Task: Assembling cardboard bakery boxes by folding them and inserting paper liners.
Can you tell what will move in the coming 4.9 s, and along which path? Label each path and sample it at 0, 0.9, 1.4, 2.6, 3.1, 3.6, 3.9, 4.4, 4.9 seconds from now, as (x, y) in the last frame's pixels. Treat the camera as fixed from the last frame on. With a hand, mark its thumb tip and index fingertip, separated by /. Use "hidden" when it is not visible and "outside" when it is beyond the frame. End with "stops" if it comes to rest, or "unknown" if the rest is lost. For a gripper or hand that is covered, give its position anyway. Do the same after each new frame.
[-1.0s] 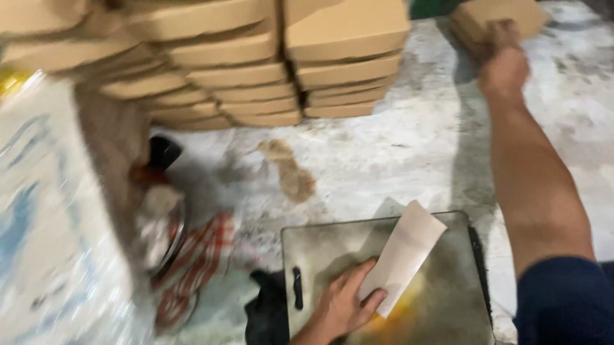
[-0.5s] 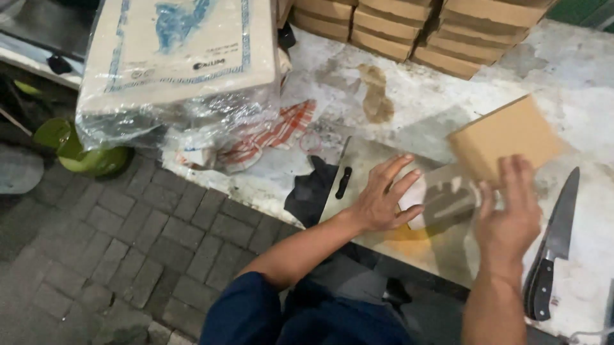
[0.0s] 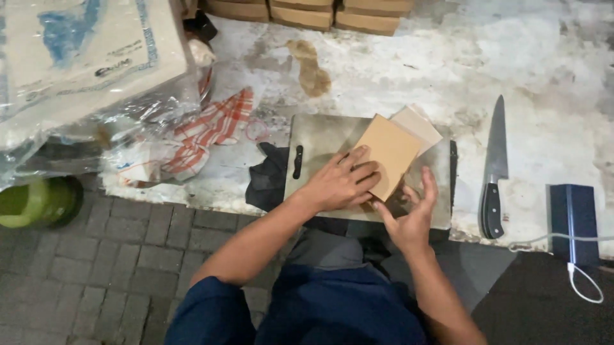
brown cardboard box: (386, 156) (359, 140) (361, 136) (377, 126) (376, 125) (376, 125) (380, 125) (391, 157) (381, 157)
glossy paper liner: (414, 129) (414, 129) (410, 131) (385, 154) (379, 156) (376, 158) (382, 157) hidden hidden
left hand: (370, 195)/(380, 176) (314, 116)/(281, 111) (345, 172)/(314, 144) (359, 170)/(354, 154) (370, 190)/(354, 177) (370, 188)/(360, 166) (341, 110)/(317, 102) (348, 159)/(370, 150) (363, 186)/(364, 159)
right hand: (375, 202)/(428, 172) (377, 210)/(390, 189) (425, 120)/(433, 115) (423, 144)/(434, 142) (397, 173)/(410, 167) (394, 182)/(408, 168) (404, 182)/(446, 156) (406, 184)/(445, 159) (415, 185)/(421, 165)

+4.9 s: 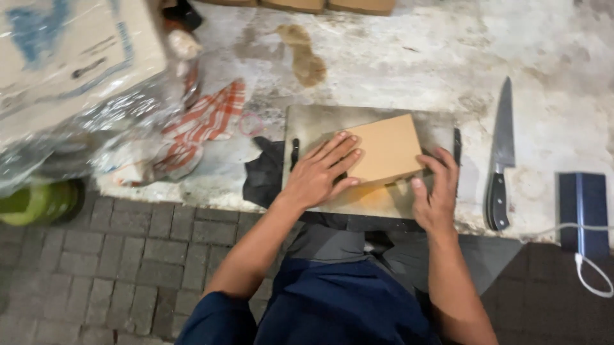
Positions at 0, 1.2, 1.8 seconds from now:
brown cardboard box: (380, 150) (357, 162) (343, 189)
left hand: (362, 182)/(362, 153) (319, 187)/(306, 161) (307, 197)/(301, 171)
right hand: (416, 179)/(422, 157) (423, 204)/(420, 170) (415, 188)/(410, 178)

